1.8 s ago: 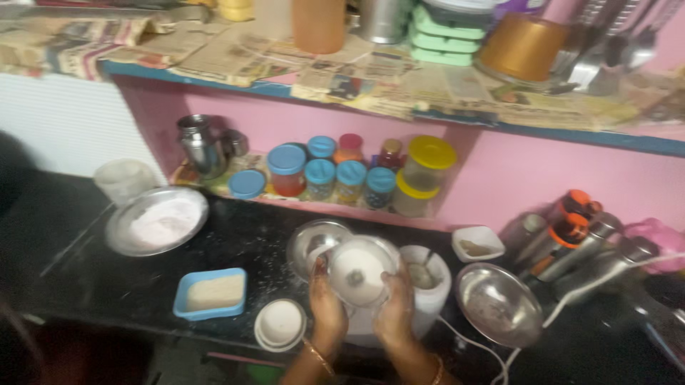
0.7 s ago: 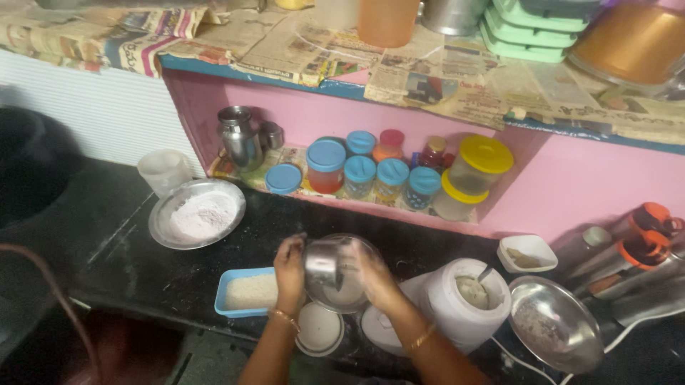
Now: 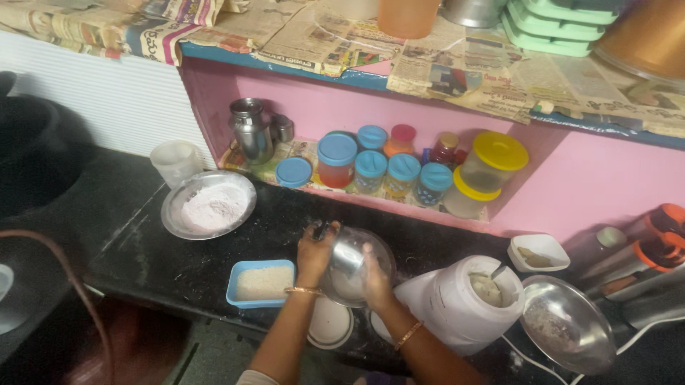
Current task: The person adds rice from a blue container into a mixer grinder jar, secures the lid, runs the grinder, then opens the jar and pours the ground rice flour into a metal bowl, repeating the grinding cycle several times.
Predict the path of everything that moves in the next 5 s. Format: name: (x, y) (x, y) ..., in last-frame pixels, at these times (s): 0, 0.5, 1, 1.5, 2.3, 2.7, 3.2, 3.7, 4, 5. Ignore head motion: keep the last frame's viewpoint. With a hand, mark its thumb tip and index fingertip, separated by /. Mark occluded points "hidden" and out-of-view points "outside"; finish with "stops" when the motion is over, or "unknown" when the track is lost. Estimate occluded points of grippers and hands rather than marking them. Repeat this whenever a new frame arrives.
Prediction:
small steel grinder jar: (345, 250) (354, 254) (357, 265) (361, 320) (357, 315) (357, 320) (356, 332) (356, 332) (356, 332) (358, 321)
blue rectangular rice container: (261, 283) (261, 283) (261, 283) (261, 283) (264, 277) (287, 276) (327, 283) (326, 287) (324, 287) (269, 285)
left hand: (339, 225)/(320, 221) (328, 237)/(329, 231) (321, 291)/(315, 287) (311, 338)/(315, 324) (260, 288)/(264, 292) (284, 293)/(269, 292) (338, 308)/(302, 284) (341, 313)/(305, 288) (340, 312)/(303, 288) (260, 290)/(267, 291)
right hand: (371, 245)/(355, 241) (383, 243)/(370, 240) (385, 250)/(372, 250) (346, 346)/(358, 333) (341, 356)/(347, 338) (345, 340)/(349, 335) (340, 314)/(346, 271) (347, 311)/(351, 282) (352, 312)/(354, 288) (371, 317)/(372, 312)

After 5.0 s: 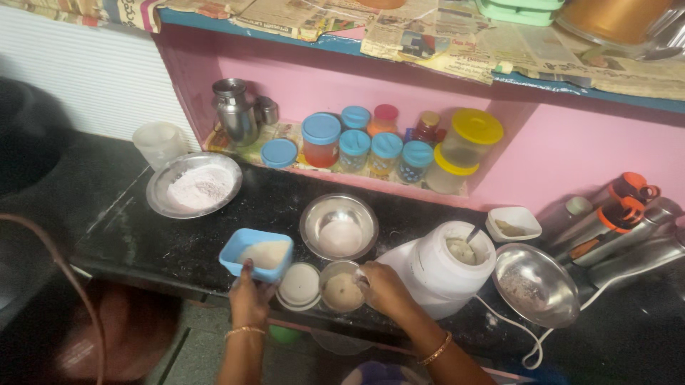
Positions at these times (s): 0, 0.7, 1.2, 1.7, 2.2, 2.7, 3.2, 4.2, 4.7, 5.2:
small steel grinder jar: (344, 287) (345, 286) (343, 293) (346, 294) (348, 280) (488, 239) (484, 245) (473, 249) (472, 249) (467, 251)
round white jar lid: (299, 286) (299, 286) (348, 276) (355, 280) (365, 269) (557, 210) (558, 217) (529, 224) (530, 224) (517, 227)
left hand: (248, 261)/(255, 263) (290, 288)/(267, 280) (323, 299)/(337, 285) (332, 293)/(329, 272) (321, 270)/(318, 253) (472, 212)/(462, 191) (489, 223)/(468, 199) (444, 193)/(454, 194) (462, 192)/(472, 197) (464, 196)/(469, 197)
right hand: (357, 283)/(357, 279) (355, 294)/(351, 284) (376, 271)/(380, 258) (341, 317)/(349, 267) (347, 307)/(358, 258) (484, 253)/(512, 201) (494, 256)/(504, 207) (507, 256)/(512, 216) (492, 259)/(509, 219) (482, 262)/(506, 221)

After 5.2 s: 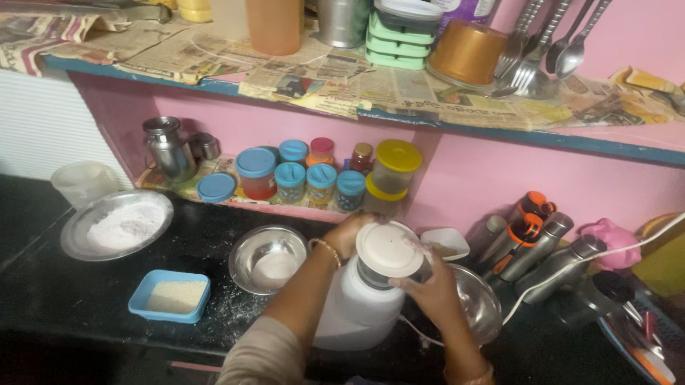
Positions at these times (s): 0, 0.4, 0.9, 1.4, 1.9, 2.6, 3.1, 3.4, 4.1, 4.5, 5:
left hand: (382, 221)/(389, 222) (384, 220)/(396, 224) (312, 290)/(316, 284) (303, 310)/(311, 306) (331, 289)/(338, 269) (367, 261)/(372, 228) stops
right hand: (391, 283)/(412, 242) (390, 290)/(411, 247) (366, 256)/(367, 230) (364, 256)/(369, 231) (364, 255)/(369, 231) (384, 247)/(383, 231) (385, 247)/(385, 230) (378, 251)/(383, 229) stops

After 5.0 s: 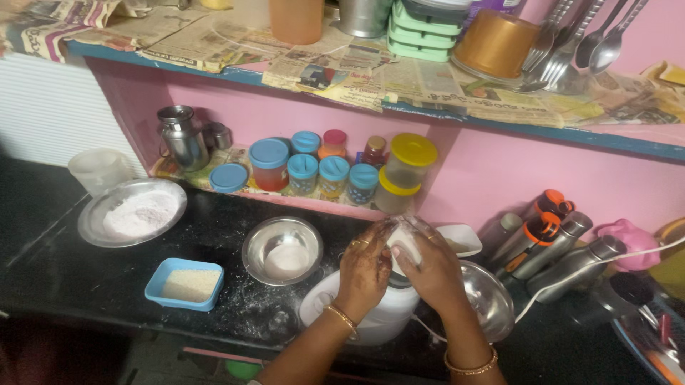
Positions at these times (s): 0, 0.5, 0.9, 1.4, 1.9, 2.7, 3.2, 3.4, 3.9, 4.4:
right hand: (393, 248)/(404, 223) (396, 246)/(405, 224) (398, 246)/(405, 225) (405, 241)/(404, 223) stops

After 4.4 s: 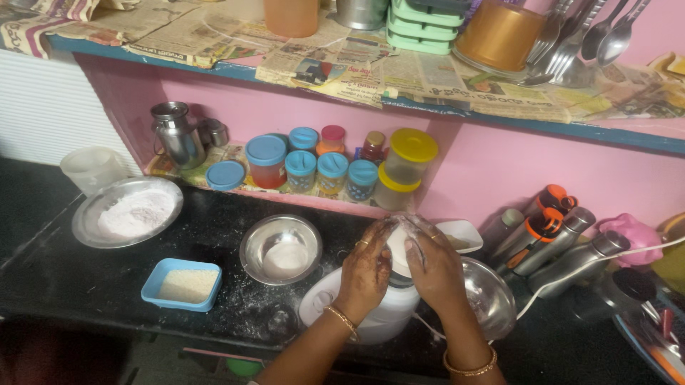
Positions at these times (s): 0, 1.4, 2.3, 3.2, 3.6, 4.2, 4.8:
blue rectangular rice container: (182, 284) (182, 284) (175, 286) (161, 286) stops
left hand: (383, 260)/(393, 222) (341, 263)/(345, 237) (203, 305)/(190, 307) (315, 303)/(321, 298) (326, 300)/(322, 295) (392, 242)/(397, 221) (386, 247)/(376, 215)
right hand: (407, 242)/(406, 222) (388, 254)/(400, 221) (390, 251)/(403, 220) (391, 250)/(403, 218) (392, 251)/(405, 218) (416, 249)/(428, 227) (422, 251)/(429, 231)

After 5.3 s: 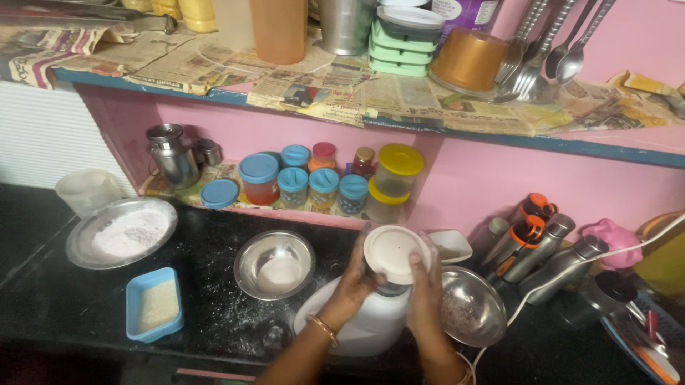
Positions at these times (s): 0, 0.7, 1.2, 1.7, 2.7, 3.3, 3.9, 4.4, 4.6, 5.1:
small steel grinder jar: (393, 286) (393, 264) (391, 260) (393, 261) (336, 304) (287, 344) (248, 332) (231, 281) (255, 273) (274, 268)
round white jar lid: (397, 253) (387, 231) (250, 344) stops
small round steel bowl: (274, 265) (274, 265) (274, 265) (274, 265) (274, 265) (274, 265) (274, 265) (269, 274) (257, 280) (257, 280)
left hand: (385, 276)/(372, 228) (365, 255)/(366, 230) (234, 339)/(230, 340) (322, 281)/(326, 264) (297, 296)/(320, 275) (255, 338)/(279, 331) (220, 339)/(244, 322) (192, 282)/(206, 272) (223, 262)/(222, 249) (268, 259)/(257, 241)
right hand: (417, 253)/(418, 235) (435, 221)/(415, 203) (413, 260)/(422, 236) (419, 266)/(418, 249) (365, 289)/(346, 259) (273, 371)/(268, 367) (255, 329)/(245, 312) (282, 301)/(273, 287) (283, 269)/(283, 258) (301, 252)/(291, 252)

